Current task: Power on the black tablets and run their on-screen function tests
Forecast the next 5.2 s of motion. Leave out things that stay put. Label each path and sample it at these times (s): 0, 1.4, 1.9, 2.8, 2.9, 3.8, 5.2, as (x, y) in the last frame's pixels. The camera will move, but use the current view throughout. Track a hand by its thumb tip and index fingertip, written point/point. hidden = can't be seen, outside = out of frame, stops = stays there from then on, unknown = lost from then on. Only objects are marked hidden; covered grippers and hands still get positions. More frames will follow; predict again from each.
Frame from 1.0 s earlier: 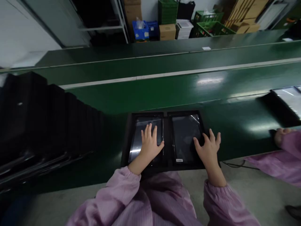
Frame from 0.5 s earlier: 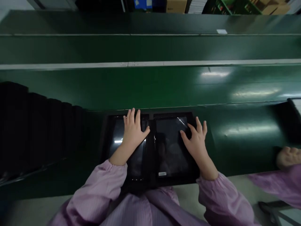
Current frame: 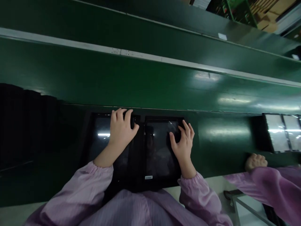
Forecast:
black foam tray with two tablets: (139, 151) (129, 149) (122, 141) (123, 135) stops
left hand: (135, 122)/(132, 110) (84, 147)/(75, 128) (83, 137)/(74, 121) (124, 113)/(121, 101) (125, 113)/(122, 100) (124, 113)/(122, 101) (130, 113)/(125, 101)
right hand: (171, 132)/(175, 126) (173, 144)/(175, 138) (166, 134)/(171, 131) (162, 122)/(168, 117) (162, 122)/(169, 117) (160, 123)/(168, 116) (159, 123)/(166, 115)

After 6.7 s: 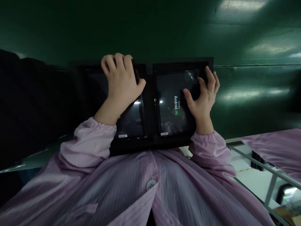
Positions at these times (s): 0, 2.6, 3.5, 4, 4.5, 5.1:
right hand: (182, 89)/(191, 77) (231, 106)/(237, 89) (203, 84)/(212, 72) (204, 84)/(213, 71) (204, 84)/(213, 70) (183, 109)/(181, 98)

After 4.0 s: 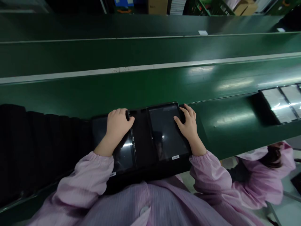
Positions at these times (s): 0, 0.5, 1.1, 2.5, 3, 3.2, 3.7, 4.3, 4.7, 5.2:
left hand: (129, 116)/(126, 111) (128, 116)/(127, 110) (92, 131)/(87, 121) (128, 133)/(109, 115) (92, 157)/(72, 141) (96, 154)/(77, 138) (109, 168)/(90, 145) (101, 175)/(83, 153) (102, 175)/(84, 152) (93, 167)/(81, 148)
right hand: (173, 115)/(178, 108) (174, 116)/(177, 107) (161, 132)/(158, 126) (181, 146)/(174, 144) (176, 142)/(171, 144) (177, 145)/(172, 147) (180, 150)/(174, 148) (170, 160)/(164, 159) (164, 157)/(159, 157) (164, 152)/(160, 152)

